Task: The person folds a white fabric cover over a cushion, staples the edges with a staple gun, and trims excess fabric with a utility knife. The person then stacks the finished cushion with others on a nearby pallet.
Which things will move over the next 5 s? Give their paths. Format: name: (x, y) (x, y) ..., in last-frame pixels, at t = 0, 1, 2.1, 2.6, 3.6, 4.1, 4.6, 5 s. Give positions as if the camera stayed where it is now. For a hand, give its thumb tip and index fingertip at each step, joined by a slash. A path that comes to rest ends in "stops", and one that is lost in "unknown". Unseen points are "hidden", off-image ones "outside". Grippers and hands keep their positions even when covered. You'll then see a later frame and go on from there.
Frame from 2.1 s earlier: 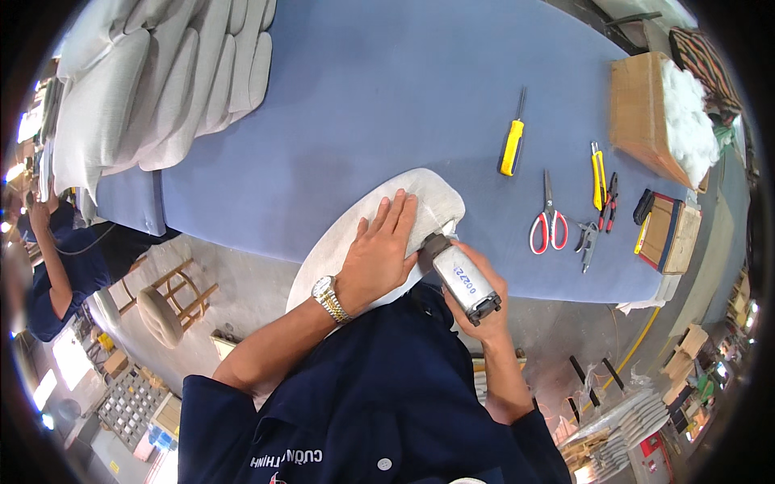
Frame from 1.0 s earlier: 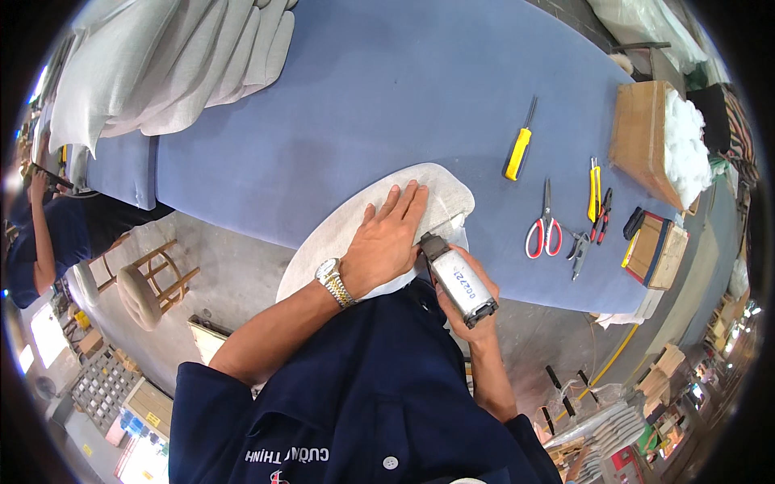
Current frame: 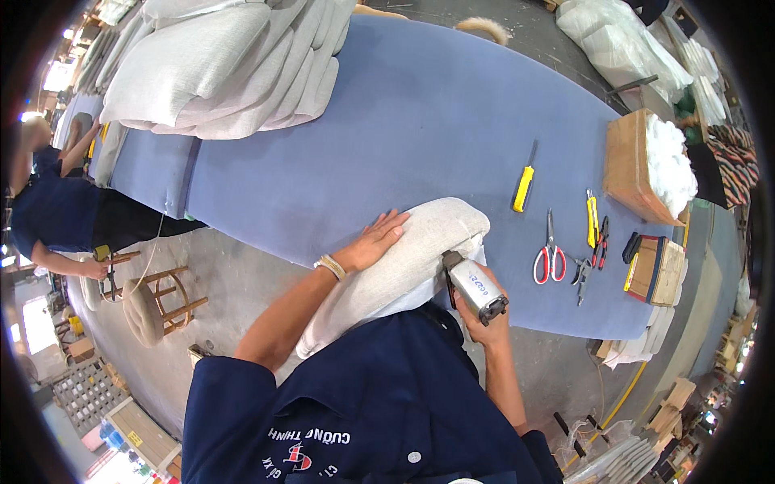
light grey fabric-covered cushion: (397, 260) (403, 255) (403, 252) (402, 253) (394, 252) (379, 268) (412, 252) (396, 265)
silver pneumatic staple gun: (475, 287) (464, 298) (456, 302) (452, 300) (443, 294) (440, 284) (468, 284) (470, 278)
left hand: (401, 228)/(405, 207) (418, 278)/(415, 226) (413, 277)/(416, 223) (406, 275)/(414, 222) (415, 264)/(425, 226) (413, 283)/(442, 238) (413, 220)/(416, 199) (421, 245)/(432, 222)
right hand: (458, 294)/(467, 263) (449, 308)/(459, 268) (440, 311)/(451, 271) (435, 308)/(446, 270) (428, 306)/(441, 272) (426, 291)/(442, 272) (445, 276)/(452, 264) (453, 289)/(464, 276)

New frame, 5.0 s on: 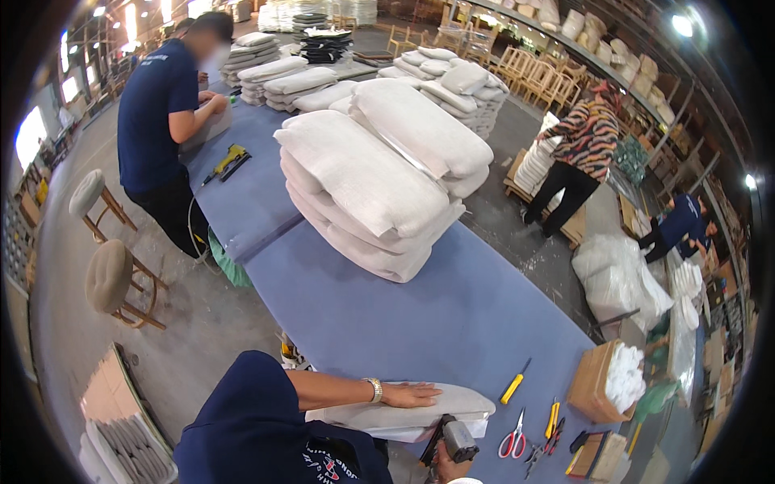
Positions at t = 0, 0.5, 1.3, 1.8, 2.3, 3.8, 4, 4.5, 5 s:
light grey fabric-covered cushion: (402, 413) (417, 406) (420, 406) (420, 406) (419, 409) (406, 412) (402, 413) (413, 409) (414, 408)
silver pneumatic staple gun: (455, 438) (436, 439) (428, 446) (431, 447) (426, 453) (420, 452) (417, 451) (413, 445) (407, 451)
left hand: (433, 403)/(440, 392) (413, 426)/(427, 391) (401, 420)/(421, 388) (404, 423)/(424, 390) (401, 426)/(424, 393) (408, 406)/(425, 383) (396, 400)/(405, 387) (384, 424)/(406, 389) (382, 426)/(405, 392)
right hand: (440, 443)/(449, 436) (422, 445)/(444, 429) (416, 447)/(440, 429) (418, 446)/(439, 427) (415, 453)/(435, 432) (404, 454)/(425, 434) (401, 452)/(424, 434) (410, 444)/(420, 430) (397, 450)/(418, 432)

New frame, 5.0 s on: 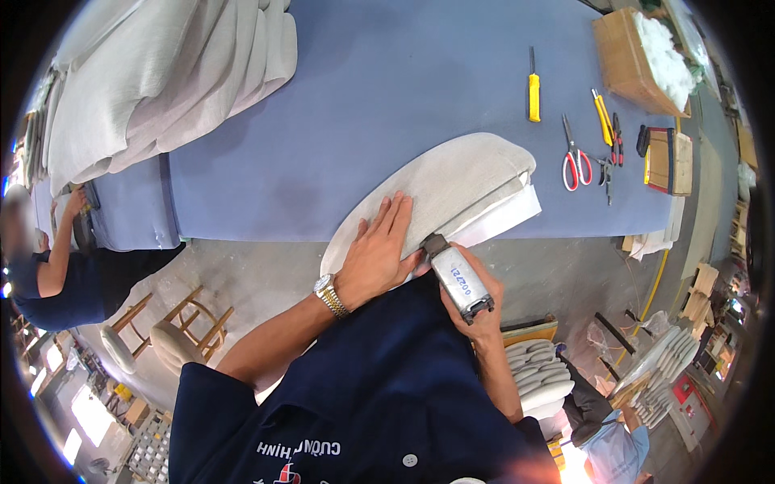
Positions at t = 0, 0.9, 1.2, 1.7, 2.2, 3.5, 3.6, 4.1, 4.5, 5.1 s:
light grey fabric-covered cushion: (431, 206) (435, 203) (439, 186) (468, 164) (462, 164) (462, 185) (459, 179) (459, 181) (457, 181) (463, 171)
silver pneumatic staple gun: (458, 278) (440, 283) (429, 243) (460, 204) (469, 210) (481, 257) (478, 256) (473, 258) (460, 267) (456, 251)
left hand: (413, 255)/(404, 195) (407, 258)/(407, 198) (400, 231)/(406, 170) (433, 195)/(441, 142) (414, 161)/(424, 148) (435, 234)/(424, 174) (432, 233)/(423, 171) (432, 234)/(425, 169) (422, 244)/(428, 171) (420, 247)/(407, 178)
right hand: (446, 284)/(454, 244) (427, 303)/(440, 253) (418, 259)/(431, 219) (447, 218)/(461, 181) (451, 224)/(462, 191) (464, 265)/(473, 225) (462, 265)/(471, 226) (456, 270)/(464, 226) (448, 280)/(456, 234) (444, 264)/(455, 226)

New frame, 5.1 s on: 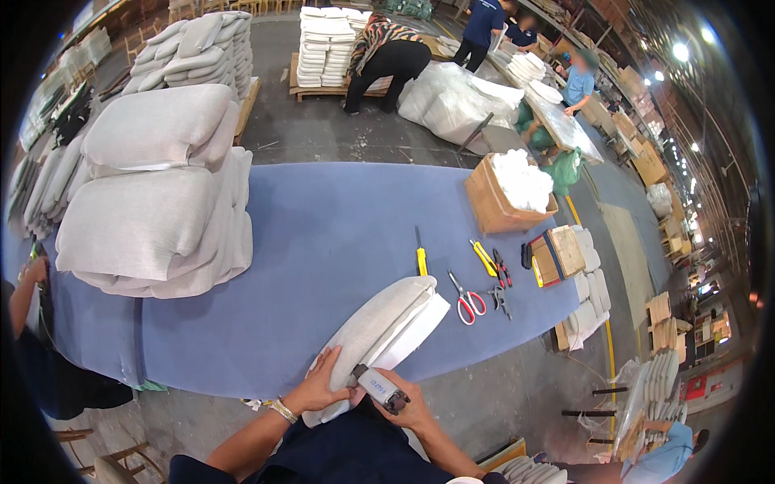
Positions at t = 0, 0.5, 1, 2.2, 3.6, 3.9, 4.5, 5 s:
silver pneumatic staple gun: (380, 388) (379, 393) (367, 398) (343, 395) (368, 413) (364, 409) (367, 409) (359, 414)
left hand: (354, 394)/(335, 346) (353, 391)/(334, 350) (342, 392)/(327, 348) (330, 392)/(319, 346) (336, 403)/(325, 354) (340, 406)/(324, 353) (328, 408)/(318, 362) (325, 412)/(315, 365)
right hand: (374, 400)/(375, 371) (374, 409)/(373, 375) (364, 409)/(363, 376) (345, 409)/(350, 373) (362, 422)/(359, 391) (358, 418)/(353, 389) (357, 419)/(356, 389) (351, 424)/(349, 393)

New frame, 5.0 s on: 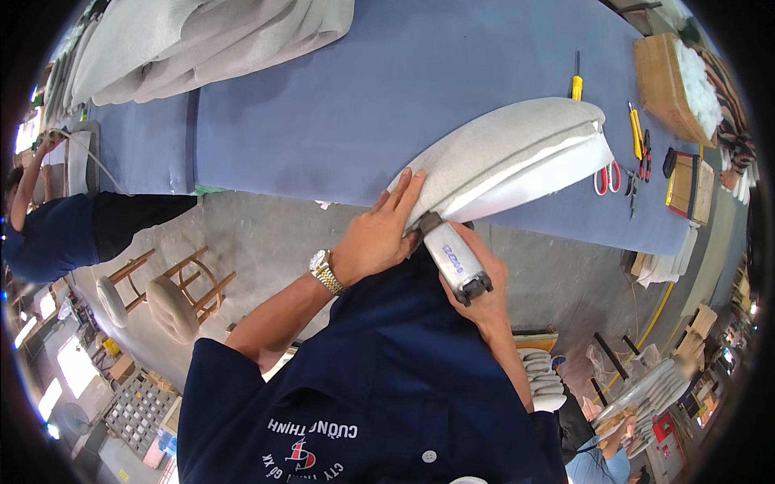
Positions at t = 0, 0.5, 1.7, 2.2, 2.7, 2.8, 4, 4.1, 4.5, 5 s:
light grey fabric-covered cushion: (503, 161) (447, 97) (465, 103) (472, 105) (475, 110) (475, 106) (474, 109) (472, 108) (471, 112) (469, 116)
silver pneumatic staple gun: (454, 258) (453, 250) (501, 228) (494, 231) (490, 245) (489, 244) (491, 244) (491, 247) (491, 253) (502, 253)
left hand: (408, 238)/(415, 172) (412, 215)/(385, 160) (451, 219)/(408, 165) (452, 220)/(410, 172) (446, 232)/(412, 177) (447, 231)/(412, 177) (447, 239)/(415, 184) (447, 237)/(415, 182) (445, 237)/(416, 182) (454, 240)/(423, 188)
right hand: (440, 267)/(452, 224) (426, 239)/(428, 190) (484, 233)/(469, 190) (487, 231)/(473, 194) (487, 253)/(470, 208) (486, 253)/(469, 208) (488, 246)/(469, 210) (488, 243)/(469, 210) (490, 251)/(469, 214) (503, 258)/(480, 218)

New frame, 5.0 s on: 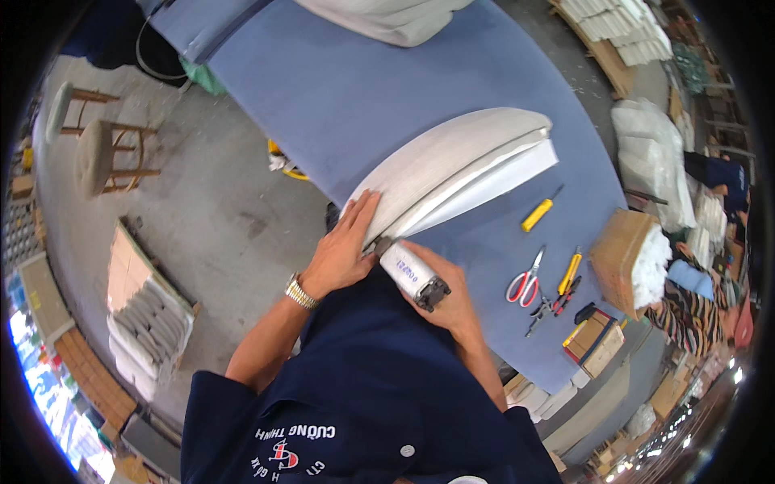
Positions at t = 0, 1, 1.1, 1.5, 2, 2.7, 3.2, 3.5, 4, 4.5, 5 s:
light grey fabric-covered cushion: (446, 169) (436, 149) (434, 127) (454, 136) (448, 165) (465, 176) (465, 176) (446, 164) (450, 167) (457, 173) (466, 183)
silver pneumatic staple gun: (412, 273) (539, 334) (539, 334) (539, 334) (499, 291) (464, 266) stops
yellow utility knife: (569, 272) (569, 272) (569, 272) (569, 272) (569, 272) (567, 262) (571, 266) (553, 242) (573, 224) (637, 225) (620, 170)
left hand: (368, 253)/(374, 192) (378, 241)/(380, 199) (359, 207)/(356, 164) (369, 190)/(350, 125) (405, 226)/(414, 154) (439, 209)/(446, 166) (548, 143)/(562, 129) (521, 102)/(518, 85) (528, 105)/(518, 96) (531, 107)/(521, 107) (539, 112)/(526, 112)
right hand: (403, 289)/(405, 243) (451, 146)/(471, 139) (446, 134)/(477, 109) (464, 178)/(448, 137) (485, 247)/(495, 232) (554, 269)/(564, 269) (557, 264)/(562, 261) (529, 246)/(540, 234) (551, 226)/(557, 208) (607, 226)/(612, 214) (599, 167)/(605, 152)

